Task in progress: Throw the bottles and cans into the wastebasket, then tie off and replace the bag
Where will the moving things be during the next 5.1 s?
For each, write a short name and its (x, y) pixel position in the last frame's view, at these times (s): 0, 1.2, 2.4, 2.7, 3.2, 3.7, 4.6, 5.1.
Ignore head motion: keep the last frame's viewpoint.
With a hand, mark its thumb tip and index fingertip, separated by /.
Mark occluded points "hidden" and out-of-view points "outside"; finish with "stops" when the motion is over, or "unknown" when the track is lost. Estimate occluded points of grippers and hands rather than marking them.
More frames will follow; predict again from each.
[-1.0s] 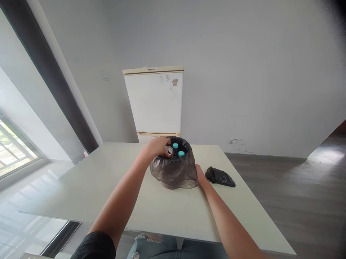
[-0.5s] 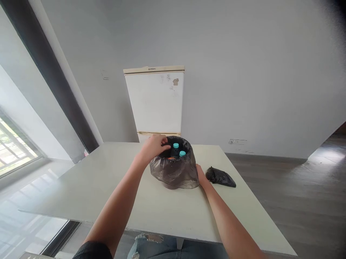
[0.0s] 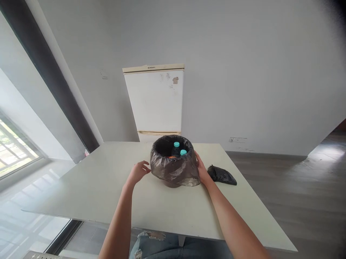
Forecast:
black trash bag filled with bottles: (175, 164) (171, 145) (173, 148) (175, 145) (174, 152) (170, 149) (170, 151) (169, 148)
left hand: (150, 171)/(149, 166) (134, 130)/(133, 134) (151, 125)/(156, 130) (173, 134)/(175, 131) (178, 138)/(179, 136) (167, 134)/(170, 133) (170, 144)/(173, 147) (165, 132)/(165, 133)
right hand: (189, 164)/(192, 151) (206, 129)/(209, 132) (201, 124)/(203, 135) (180, 133)/(178, 132) (173, 139)/(179, 135) (175, 145)/(174, 145) (175, 141)/(174, 142) (183, 142)/(186, 145)

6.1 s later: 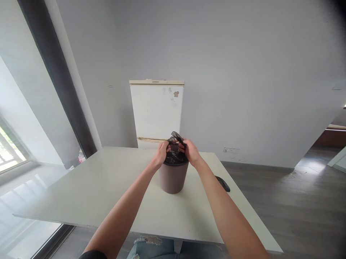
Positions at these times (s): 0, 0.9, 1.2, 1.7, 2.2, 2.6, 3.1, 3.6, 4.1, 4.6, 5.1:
black trash bag filled with bottles: (175, 150) (174, 153) (173, 154) (172, 156) (173, 153) (174, 155) (174, 155) (174, 153) (175, 149) (131, 133) (111, 157)
left hand: (169, 139)/(173, 148) (173, 142)/(173, 142) (170, 142)/(173, 140) (173, 148)/(172, 153) (166, 141)/(168, 142) (157, 144)/(159, 143) (158, 142)/(159, 143) (171, 139)/(172, 137) (172, 136)/(172, 140) (111, 119)/(111, 123) (104, 151)/(105, 155)
right hand: (182, 139)/(179, 143) (174, 146)/(176, 146) (177, 149)/(172, 147) (177, 148)/(177, 151) (183, 144)/(183, 150) (193, 150)/(196, 159) (194, 148)/(194, 154) (174, 139)/(174, 144) (175, 130)/(174, 131) (200, 151)/(201, 151) (190, 178)/(190, 176)

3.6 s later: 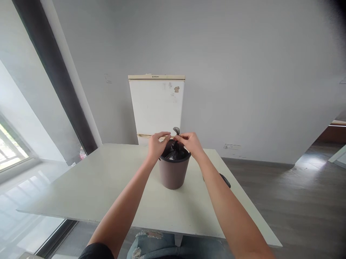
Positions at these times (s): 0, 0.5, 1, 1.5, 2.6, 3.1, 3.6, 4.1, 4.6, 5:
black trash bag filled with bottles: (174, 150) (175, 146) (130, 130) (111, 154) (117, 161) (201, 195) (223, 167) (208, 153) (203, 159) (208, 157)
left hand: (171, 136)/(172, 133) (173, 132)/(172, 137) (109, 115)/(109, 119) (103, 149)/(105, 152) (104, 171)/(99, 176) (210, 250)/(222, 246) (213, 168)/(219, 163) (204, 195)/(206, 189) (179, 192)/(181, 195) (177, 200)/(179, 203)
right hand: (174, 136)/(174, 140) (176, 126)/(174, 127) (201, 148)/(202, 148) (190, 175)/(191, 173) (174, 187)/(183, 174) unknown

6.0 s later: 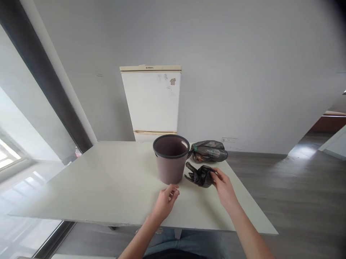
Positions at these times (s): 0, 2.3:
empty black trash bag: (201, 176) (193, 239)
left hand: (178, 193)/(180, 190) (195, 244)/(198, 234)
right hand: (211, 171)/(208, 172) (201, 258)/(199, 255)

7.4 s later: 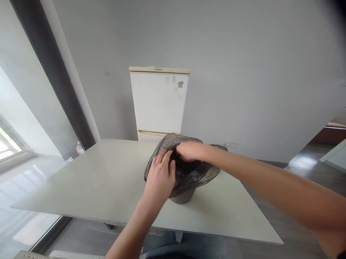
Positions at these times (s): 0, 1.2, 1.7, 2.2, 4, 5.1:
empty black trash bag: (184, 167) (181, 166) (183, 168) (182, 170) (180, 175) (181, 173)
mauve plastic wastebasket: (182, 189) (182, 189) (183, 179) (184, 174) stops
left hand: (172, 161)/(173, 152) (159, 170)/(160, 163) (172, 178)/(163, 160) (177, 178)/(161, 155) (170, 169)/(170, 158) (166, 180)/(154, 160)

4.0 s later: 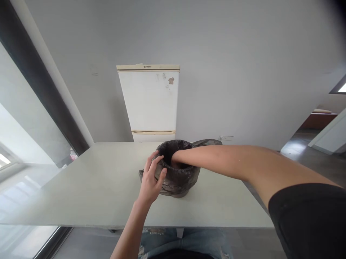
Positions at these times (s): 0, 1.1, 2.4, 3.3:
black trash bag filled with bottles: (208, 143) (208, 143) (208, 143) (212, 150)
empty black trash bag: (176, 173) (177, 171) (171, 159) (167, 159)
mauve plastic wastebasket: (177, 175) (178, 173) (171, 163) (167, 162)
left hand: (164, 168)/(164, 157) (162, 179)/(149, 161) (164, 177)/(159, 165) (166, 182)/(160, 166)

